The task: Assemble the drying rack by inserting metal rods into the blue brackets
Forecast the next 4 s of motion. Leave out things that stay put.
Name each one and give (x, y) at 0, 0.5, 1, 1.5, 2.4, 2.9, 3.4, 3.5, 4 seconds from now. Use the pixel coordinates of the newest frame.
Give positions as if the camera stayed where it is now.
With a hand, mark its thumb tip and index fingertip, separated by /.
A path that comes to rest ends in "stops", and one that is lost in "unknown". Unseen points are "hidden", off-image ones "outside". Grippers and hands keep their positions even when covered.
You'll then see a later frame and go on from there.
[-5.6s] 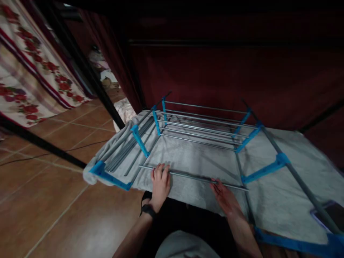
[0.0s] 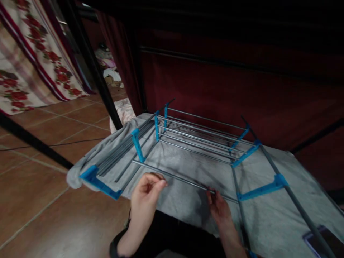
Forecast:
metal rod: (180, 179) (178, 180) (180, 183) (180, 180) (181, 184) (186, 188) stops
left hand: (160, 179)/(160, 182) (149, 176)/(147, 173) (142, 173)/(142, 170) (139, 172)/(139, 171) (149, 179)/(151, 171) (152, 181)/(158, 178) stops
right hand: (216, 192)/(216, 191) (216, 196)/(216, 192) (213, 192)/(211, 190) (218, 188)/(219, 188) (226, 198)/(224, 194) (227, 201)/(228, 200) (226, 202)/(227, 200) (226, 202)/(227, 200) (224, 199)/(225, 200)

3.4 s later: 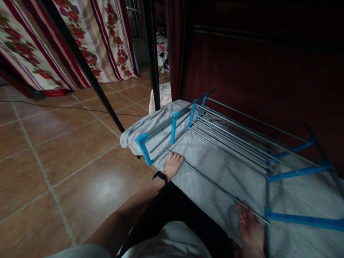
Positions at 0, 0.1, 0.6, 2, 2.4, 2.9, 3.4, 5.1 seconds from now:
metal rod: (205, 178) (205, 178) (206, 176) (208, 172) stops
left hand: (180, 161)/(184, 162) (179, 161)/(184, 162) (178, 160)/(184, 161) (176, 155)/(173, 150) (174, 154)/(173, 150) (174, 154)/(173, 149) (173, 154)/(175, 151) (177, 145)/(174, 145)
right hand: (249, 208)/(250, 207) (249, 208)/(250, 207) (248, 205)/(249, 207) (249, 198)/(252, 201) stops

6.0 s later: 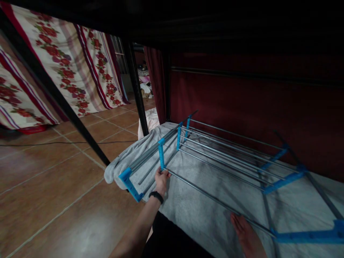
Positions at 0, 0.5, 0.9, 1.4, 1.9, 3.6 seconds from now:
right hand: (241, 220)/(238, 216) (233, 211)/(231, 209) (231, 209)/(229, 208) (229, 208)/(227, 208) (233, 209)/(231, 208) (228, 199)/(224, 203)

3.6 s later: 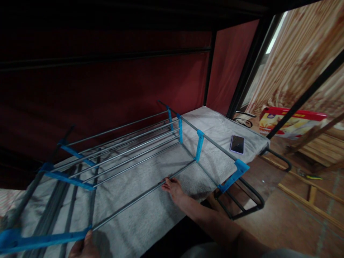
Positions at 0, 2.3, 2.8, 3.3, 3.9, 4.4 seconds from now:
drying rack frame with blue brackets: (142, 156) (144, 156) (144, 156) (118, 173) (126, 166) (125, 166)
left hand: (90, 232)/(85, 245) (91, 228)/(94, 229) (92, 227)/(95, 227) outside (44, 223)/(42, 212) (42, 224)/(46, 212)

